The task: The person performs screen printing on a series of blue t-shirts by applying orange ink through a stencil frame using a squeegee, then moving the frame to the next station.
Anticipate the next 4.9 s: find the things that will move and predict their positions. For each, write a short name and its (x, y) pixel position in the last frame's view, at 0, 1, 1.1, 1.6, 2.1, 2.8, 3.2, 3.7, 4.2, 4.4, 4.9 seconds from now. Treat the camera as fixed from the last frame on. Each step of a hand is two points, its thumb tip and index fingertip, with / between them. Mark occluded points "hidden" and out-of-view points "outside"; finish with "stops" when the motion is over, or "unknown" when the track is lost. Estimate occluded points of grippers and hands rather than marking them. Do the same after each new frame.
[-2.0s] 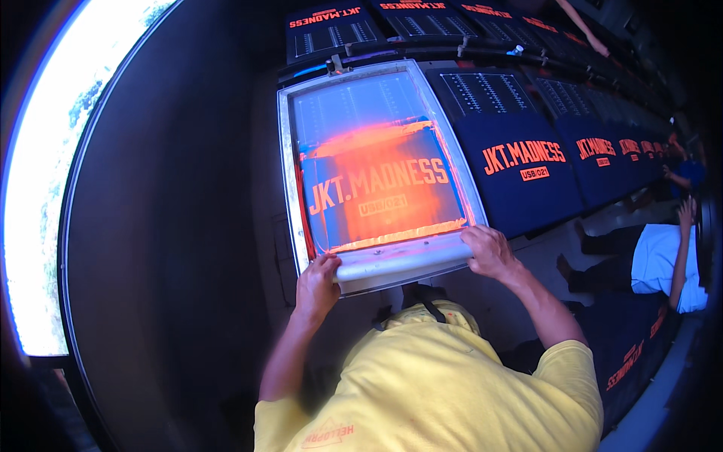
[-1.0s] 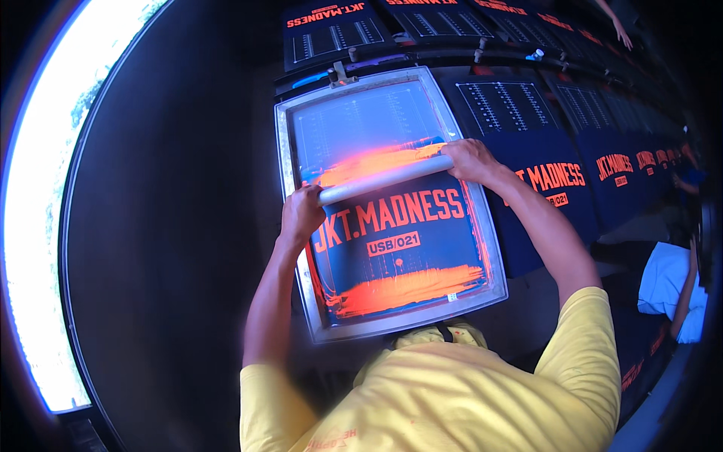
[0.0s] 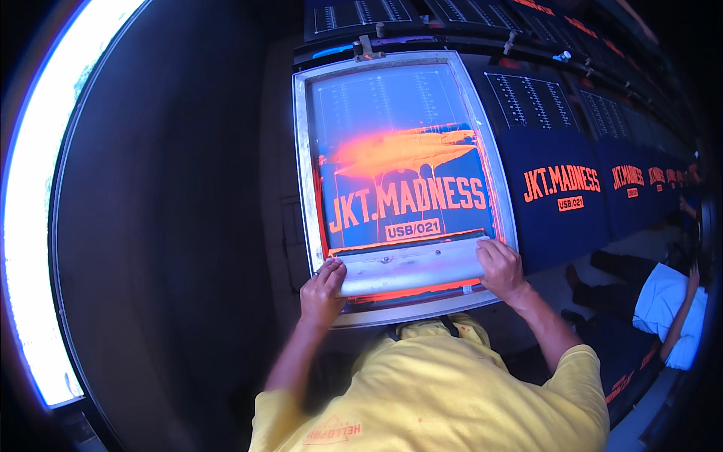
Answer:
aluminium screen printing frame: (403, 186) (403, 186) (403, 186) (403, 186) (403, 186) (406, 180) (405, 178) (430, 171) (550, 217) (562, 231) (575, 258)
metal-handled squeegee: (409, 268) (397, 145) (399, 147) (419, 277) (420, 292) (415, 288) (415, 286) (436, 290) (503, 317) (500, 322) (490, 347)
left hand: (336, 286)/(343, 267) (318, 169)/(316, 155) (314, 173)/(315, 158) (336, 293)/(343, 278) (352, 316)/(356, 294) (310, 274)/(310, 272) (308, 272)/(310, 274) (325, 273)/(325, 270) (441, 261)/(437, 257) (454, 255)/(449, 252) (460, 251)/(455, 248)
right hand: (488, 259)/(484, 252) (479, 137)/(475, 130) (486, 138)/(484, 133) (499, 265)/(496, 263) (471, 303)/(481, 282) (510, 234)/(507, 227) (510, 233)/(507, 227) (535, 240)/(531, 234) (579, 314)/(578, 307) (571, 336)/(571, 328) (558, 381)/(561, 373)

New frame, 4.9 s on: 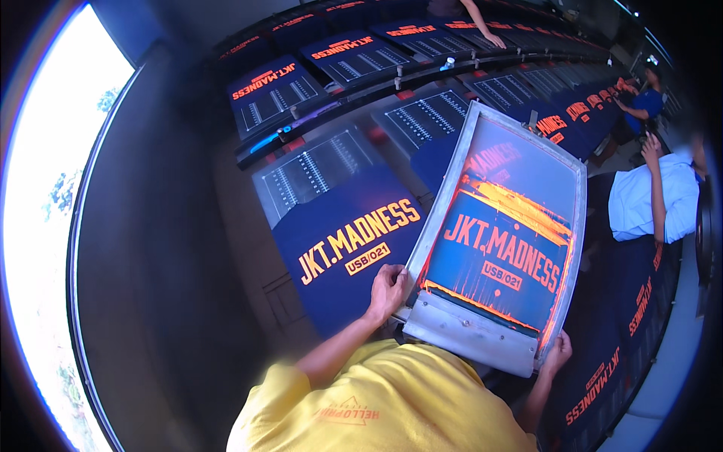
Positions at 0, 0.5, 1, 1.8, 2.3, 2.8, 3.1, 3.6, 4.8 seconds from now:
aluminium screen printing frame: (506, 233) (513, 243) (535, 276) (538, 288) (558, 300) (563, 291) (571, 292) (569, 315) (570, 322)
metal-handled squeegee: (471, 334) (464, 347) (459, 341) (456, 308) (483, 303) (492, 272) (502, 258) (509, 269) (514, 267)
left hand: (404, 270)/(403, 270) (406, 265)/(404, 265) (423, 251)/(423, 254) (479, 233)/(481, 234) (526, 240)/(527, 242) (547, 224)/(545, 229) (557, 224)/(557, 228) (566, 243)/(565, 246) (570, 242)/(568, 245)
right hand: (559, 336)/(559, 328) (558, 368)/(559, 361) (536, 391)/(540, 387) (464, 405)/(471, 406) (454, 396)/(458, 402) (448, 357)/(450, 366) (448, 342)/(449, 350) (448, 343)/(449, 352) (459, 343)/(458, 350)

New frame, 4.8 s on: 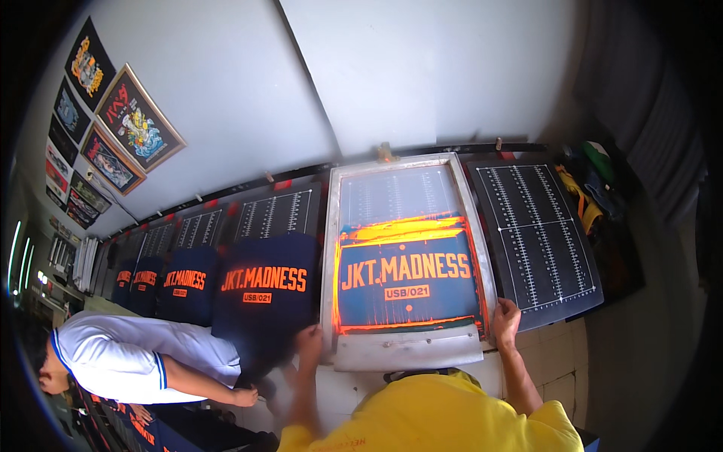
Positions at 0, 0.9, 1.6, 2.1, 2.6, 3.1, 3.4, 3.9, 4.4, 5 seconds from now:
metal-handled squeegee: (408, 348) (406, 347) (411, 323) (407, 234) (403, 236) (412, 317) (421, 269) (415, 241) (417, 336) (416, 345)
left hand: (320, 326)/(320, 325) (356, 382)/(361, 391) (400, 358)/(412, 367) (402, 361)/(406, 377) (404, 364)/(406, 378) (403, 363)/(405, 375) (402, 364)/(402, 377) (399, 365)/(400, 380) (398, 363)/(397, 379) (398, 369)/(397, 376)
right hand: (500, 305)/(499, 300) (438, 368)/(427, 345) (431, 327)/(432, 320) (423, 238)/(423, 230) (418, 240)/(417, 233) (432, 317)/(431, 306) (437, 270)/(437, 263) (432, 242)/(432, 237) (439, 341)/(438, 334) (424, 368)/(432, 345)

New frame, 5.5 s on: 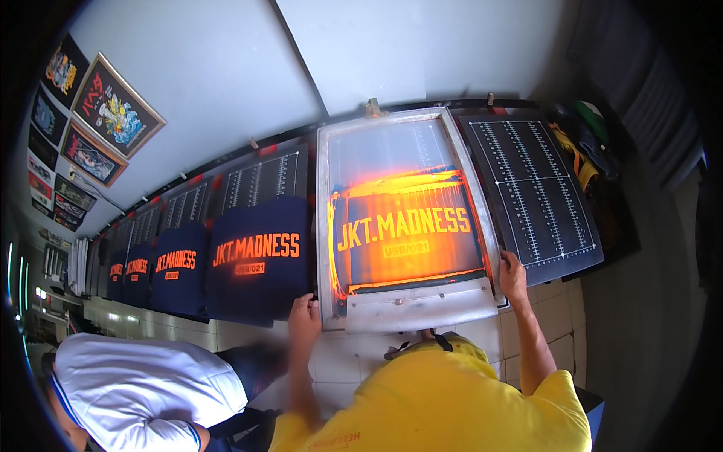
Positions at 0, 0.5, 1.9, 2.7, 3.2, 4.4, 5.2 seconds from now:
metal-handled squeegee: (420, 305) (421, 309) (418, 285) (424, 305) (415, 244) (409, 311) (397, 212)
left hand: (314, 301)/(311, 296) (318, 304)/(315, 299) (350, 297)/(354, 285) (356, 316)/(363, 301) (351, 255)/(357, 243) (342, 324)/(348, 308) (332, 215)/(338, 209)
right hand: (503, 260)/(502, 252) (503, 258)/(502, 253) (484, 290)/(484, 277) (493, 298)/(486, 286) (478, 231)/(474, 223) (479, 299)/(473, 289) (454, 199)/(452, 194)

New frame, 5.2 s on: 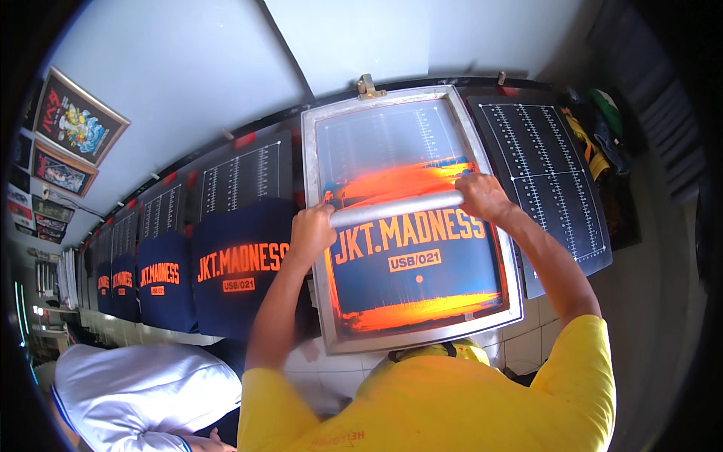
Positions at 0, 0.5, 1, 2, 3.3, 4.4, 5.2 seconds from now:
aluminium screen printing frame: (408, 218) (408, 218) (408, 218) (405, 209) (402, 216) (404, 214) (390, 217)
metal-handled squeegee: (398, 209) (394, 189) (416, 307) (424, 310) stops
left hand: (326, 222)/(332, 214) (317, 214)/(320, 207) (346, 333)/(353, 319) (302, 372)/(298, 366) (316, 324)/(315, 317) (325, 306)/(326, 303) (311, 306)/(313, 305)
right hand: (465, 198)/(463, 191) (479, 184)/(475, 175) (490, 308)/(488, 302) (522, 269)/(525, 259) (518, 247)/(518, 239) (518, 244)/(517, 238) (514, 249)/(513, 243)

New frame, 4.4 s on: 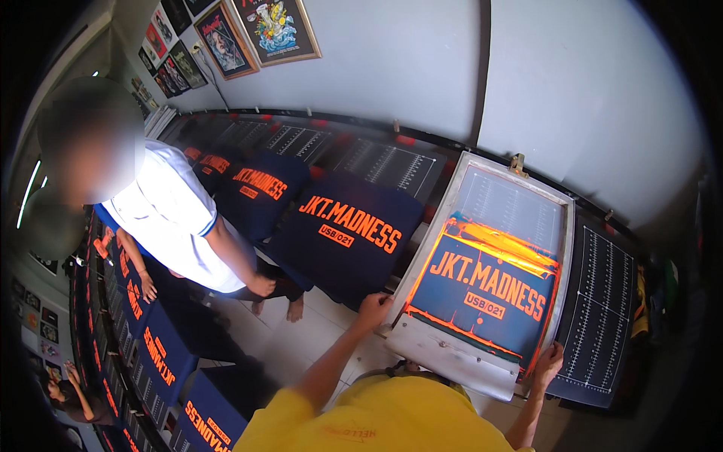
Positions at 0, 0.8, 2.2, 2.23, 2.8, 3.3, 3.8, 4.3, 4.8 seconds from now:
aluminium screen printing frame: (493, 271) (481, 266) (333, 212) (333, 212) (336, 214) (335, 215) (314, 218) (312, 214) (311, 209)
metal-handled squeegee: (454, 355) (450, 355) (315, 307) (314, 305) (312, 309) (312, 304) (291, 301) (299, 290) (355, 222)
left hand: (392, 298)/(391, 297) (383, 291)/(383, 292) (266, 234)/(270, 241) (265, 234)/(269, 240) (267, 236)/(272, 241) (266, 234)/(270, 239) (232, 295)/(236, 305) (267, 295)/(275, 315) (271, 302)/(264, 318)
right hand: (554, 347)/(555, 343) (548, 348)/(549, 345) (414, 324)/(426, 321) (413, 324)/(425, 321) (410, 326)/(421, 323) (401, 315)/(411, 315) (270, 324)/(271, 297) (279, 300)/(280, 287) (345, 229)/(342, 220)

